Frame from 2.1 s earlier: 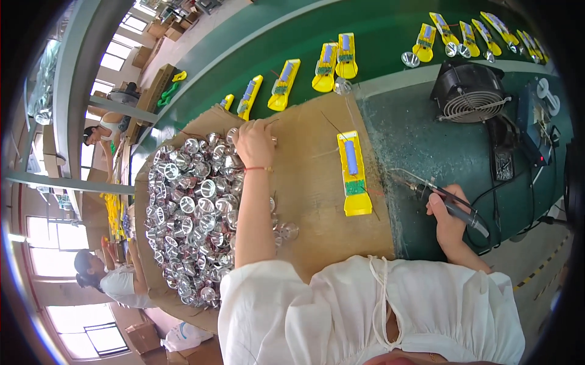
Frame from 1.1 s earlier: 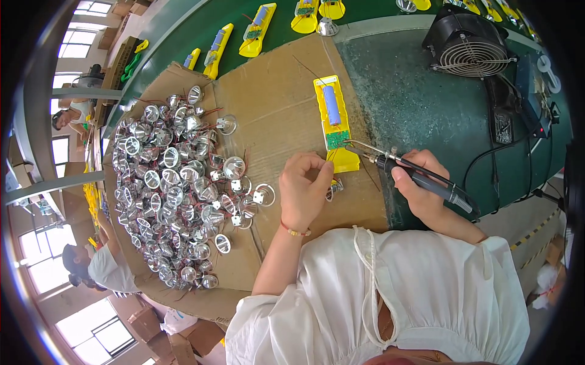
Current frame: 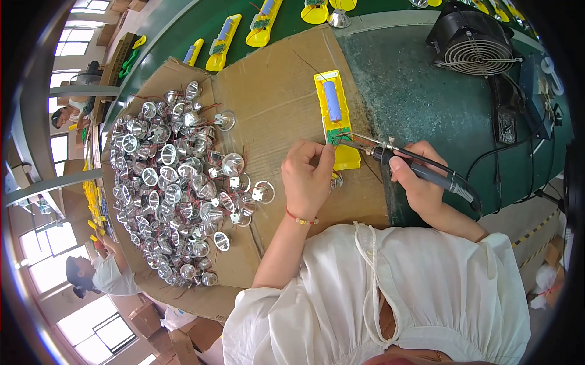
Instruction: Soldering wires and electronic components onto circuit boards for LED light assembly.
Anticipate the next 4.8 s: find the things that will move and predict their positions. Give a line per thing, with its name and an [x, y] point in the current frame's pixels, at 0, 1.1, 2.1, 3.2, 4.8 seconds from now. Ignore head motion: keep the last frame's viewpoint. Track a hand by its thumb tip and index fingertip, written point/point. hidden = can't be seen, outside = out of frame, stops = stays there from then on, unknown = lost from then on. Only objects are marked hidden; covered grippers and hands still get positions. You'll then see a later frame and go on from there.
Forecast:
soldering iron with solder feed: [416, 167] [447, 161] [443, 162] [437, 174] [429, 163]
silver LED reflector with wires: [335, 180] outside stops
left hand: [328, 145]/[324, 154] outside [285, 130]/[276, 134] [302, 146]/[297, 147] [325, 139]/[320, 145]
right hand: [392, 160]/[399, 158] [425, 146]/[431, 148] [423, 149]/[428, 148] [412, 158]/[417, 157] [403, 150]/[409, 149]

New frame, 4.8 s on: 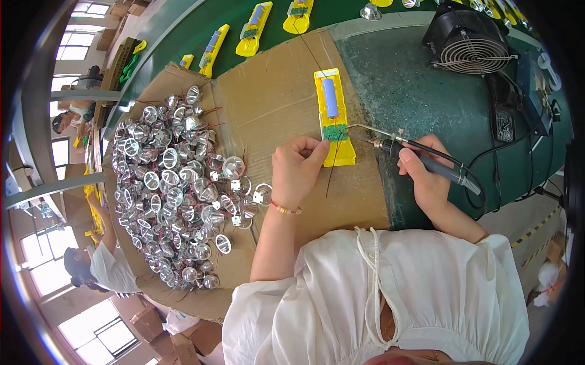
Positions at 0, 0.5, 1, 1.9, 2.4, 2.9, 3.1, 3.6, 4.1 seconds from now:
soldering iron with solder feed: [428, 162] [427, 164] [427, 167] [424, 168] [452, 162] [442, 160] [449, 153] [446, 156] [430, 176]
yellow housing with battery and board: [334, 117] [334, 117] [334, 117] [334, 117] [360, 54] outside stops
yellow housing with battery and board: [299, 14] [299, 14] [299, 14] [299, 14] [299, 14] [299, 14] [337, 42] [338, 120] [338, 120]
silver LED reflector with wires: hidden [312, 171] [322, 175] [322, 179] [345, 116] [373, 15] stops
left hand: [324, 141]/[320, 147] [324, 150]/[319, 141] [322, 149]/[316, 150] [331, 152]/[324, 153] [343, 80]/[337, 88] [306, 19]/[302, 23] [317, 80]/[314, 85] [250, 158]/[244, 157] [310, 149]/[307, 149]
right hand: [401, 150]/[407, 149] [401, 153]/[407, 151] [400, 158]/[407, 155] [398, 158]/[405, 154] [432, 149]/[437, 149] [421, 149]/[429, 148] [433, 143]/[439, 142] [433, 144]/[436, 142] [406, 163]/[413, 159]

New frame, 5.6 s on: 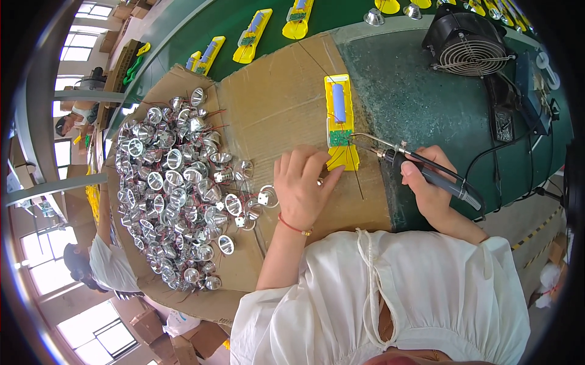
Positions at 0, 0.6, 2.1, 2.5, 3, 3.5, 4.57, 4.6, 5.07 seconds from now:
soldering iron with solder feed: [428, 173] [420, 170] [447, 169] [445, 164] [451, 158] [445, 169] [429, 190] [429, 191] [433, 189]
yellow housing with battery and board: [341, 122] [341, 122] [344, 116] outside stops
silver LED reflector with wires: [321, 181] [326, 184] [343, 181] [360, 7] stops
silver LED reflector with wires: hidden hidden hidden hidden hidden [269, 117] [277, 145] stops
left hand: [331, 162]/[325, 159] [330, 152]/[325, 156] [330, 144]/[324, 147] [323, 14]/[298, 12] [288, 115]/[258, 98] [239, 112]/[237, 108] [337, 161]/[335, 158] stops
right hand: [403, 163]/[411, 161] [392, 159]/[399, 159] [428, 158]/[435, 153] [424, 153]/[430, 151] [430, 146]/[433, 144] [425, 155]/[430, 153] [401, 180]/[409, 178] [401, 181]/[409, 179] [407, 181]/[415, 177]

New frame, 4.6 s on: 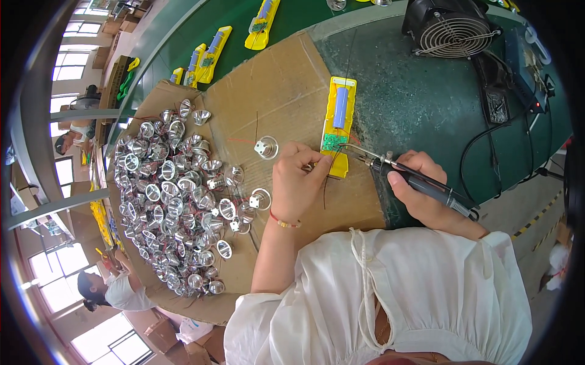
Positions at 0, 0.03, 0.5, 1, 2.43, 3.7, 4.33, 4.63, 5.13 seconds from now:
soldering iron with solder feed: [420, 182] [420, 182] [425, 180] hidden [426, 175] [441, 143] [431, 165] [416, 167] [405, 157]
yellow housing with battery and board: [262, 22] [262, 22] [262, 22] [262, 22] [262, 22] [314, 99] [318, 115] stops
silver LED reflector with wires: [308, 168] [308, 168] [307, 166] [311, 177] [311, 187] [311, 14] stops
silver LED reflector with wires: [266, 147] [266, 147] [266, 147] [266, 147] [266, 147] [266, 147] [290, 171] [313, 181] [321, 177]
left hand: [326, 158]/[324, 156] [326, 158]/[324, 156] [327, 158]/[324, 157] [326, 171]/[324, 161] [319, 152]/[315, 153] [301, 131]/[289, 132] [281, 142]/[283, 139] [309, 146]/[311, 151] [313, 143]/[309, 149]

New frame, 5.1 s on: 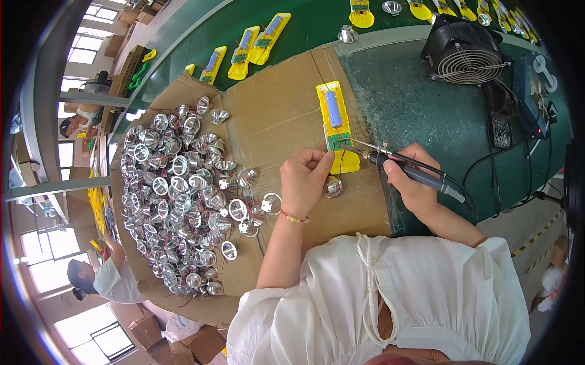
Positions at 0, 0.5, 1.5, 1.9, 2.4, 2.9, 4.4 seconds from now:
soldering iron with solder feed: [416, 173] [433, 176] [424, 175] [433, 177] [434, 176] [420, 171] [438, 166]
left hand: [328, 154]/[324, 159] [329, 153]/[326, 159] [336, 152]/[332, 155] [336, 150]/[331, 155] [338, 165]/[339, 162] [333, 152]/[328, 157] [332, 160]/[314, 158]
right hand: [386, 162]/[393, 161] [404, 161]/[409, 160] [396, 164]/[402, 164] [405, 164]/[412, 161] [408, 165]/[414, 161] [391, 160]/[397, 159] [420, 152]/[423, 151]

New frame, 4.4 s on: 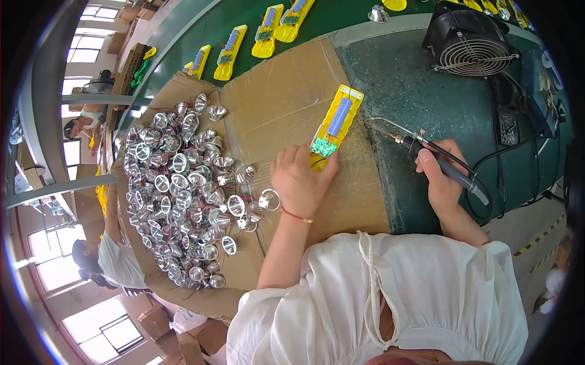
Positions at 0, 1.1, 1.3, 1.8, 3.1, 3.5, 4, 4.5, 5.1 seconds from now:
soldering iron with solder feed: [441, 165] [440, 162] [439, 167] [451, 161] [411, 188] [409, 188] [412, 188] [403, 180] [422, 180]
yellow housing with battery and board: [334, 127] [308, 12] [304, 12] [369, 1] stops
silver LED reflector with wires: hidden [318, 27] [314, 30] [338, 17] stops
left hand: [331, 155]/[312, 154] [313, 36]/[302, 33] [306, 36]/[298, 37] [282, 149]/[270, 149] [317, 163]/[313, 168] [318, 163]/[313, 169] [313, 160]/[310, 166] stops
right hand: [422, 149]/[426, 148] [417, 150]/[422, 150] [417, 152]/[422, 153] [429, 147]/[433, 147] [380, 178]/[389, 175] [381, 179]/[391, 176] [382, 177]/[391, 173] [374, 171]/[383, 169] [396, 169]/[403, 165]

